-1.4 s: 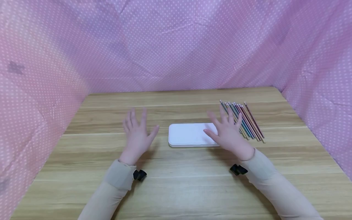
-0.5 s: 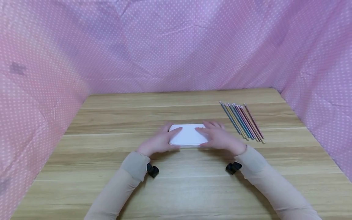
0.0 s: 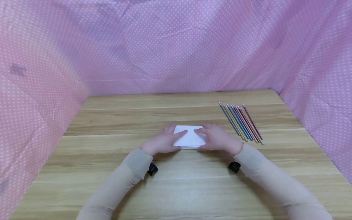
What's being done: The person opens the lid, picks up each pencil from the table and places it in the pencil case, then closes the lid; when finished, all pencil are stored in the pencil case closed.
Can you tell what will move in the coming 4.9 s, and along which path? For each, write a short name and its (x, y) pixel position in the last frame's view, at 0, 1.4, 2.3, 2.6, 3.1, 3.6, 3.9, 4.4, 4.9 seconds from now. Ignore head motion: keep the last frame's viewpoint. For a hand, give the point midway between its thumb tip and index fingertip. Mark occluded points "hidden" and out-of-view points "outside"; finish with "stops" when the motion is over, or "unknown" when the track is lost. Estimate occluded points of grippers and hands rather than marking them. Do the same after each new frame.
left hand: (183, 140) (186, 141) (186, 141) (188, 140) (188, 141) (189, 140) (183, 139) (171, 132) (173, 133)
right hand: (195, 140) (196, 142) (196, 142) (196, 142) (196, 142) (197, 140) (197, 140) (198, 136) (204, 120)

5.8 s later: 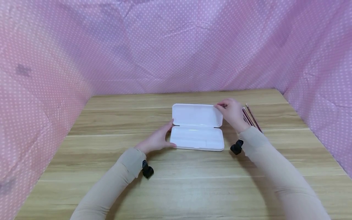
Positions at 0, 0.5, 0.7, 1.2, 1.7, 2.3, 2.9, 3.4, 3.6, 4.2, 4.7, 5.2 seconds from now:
right hand: (216, 106) (213, 112) (212, 117) (209, 115) (217, 108) (248, 105) (260, 112) (256, 116) (255, 117) (255, 119) (257, 120) (255, 113)

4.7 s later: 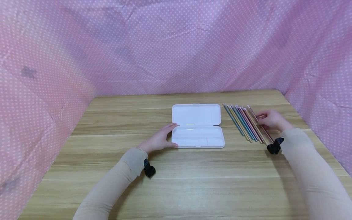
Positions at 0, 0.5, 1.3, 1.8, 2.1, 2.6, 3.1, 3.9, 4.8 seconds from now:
dark red pencil: (260, 123) (259, 119) (225, 119) (206, 120) (200, 125) (196, 131) (198, 135) stops
right hand: (258, 120) (256, 114) (223, 117) (204, 120) (197, 125) (192, 134) (194, 136) (196, 132) (222, 123)

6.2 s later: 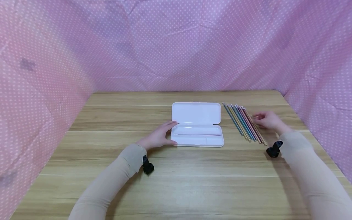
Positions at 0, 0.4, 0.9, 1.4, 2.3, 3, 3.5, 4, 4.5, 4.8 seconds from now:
gold pencil: (256, 126) (256, 126) (258, 128) (259, 127) (242, 126) (217, 124) (206, 120) (202, 123) (198, 128) (196, 132)
right hand: (254, 119) (254, 120) (255, 122) (258, 121) (238, 119) (213, 120) (200, 117) (193, 123) (191, 128) (189, 132)

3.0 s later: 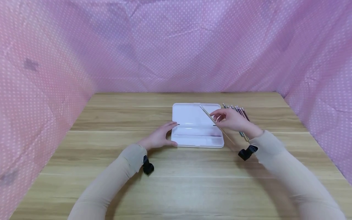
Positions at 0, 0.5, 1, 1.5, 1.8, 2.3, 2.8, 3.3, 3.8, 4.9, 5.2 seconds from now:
gold pencil: (218, 125) (207, 122) (202, 125) (199, 129) (197, 133) stops
right hand: (214, 121) (200, 118) (194, 124) (191, 129) (190, 133) (189, 134) (192, 128) (206, 127) (230, 126) (256, 117) (260, 113)

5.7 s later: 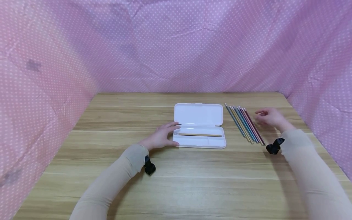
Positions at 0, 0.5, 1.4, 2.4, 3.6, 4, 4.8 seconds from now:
dark red pencil: (255, 126) (255, 127) (257, 128) (259, 127) (221, 122) (209, 121) (199, 130)
right hand: (256, 116) (252, 119) (254, 122) (256, 120) (219, 117) (205, 117) (193, 130)

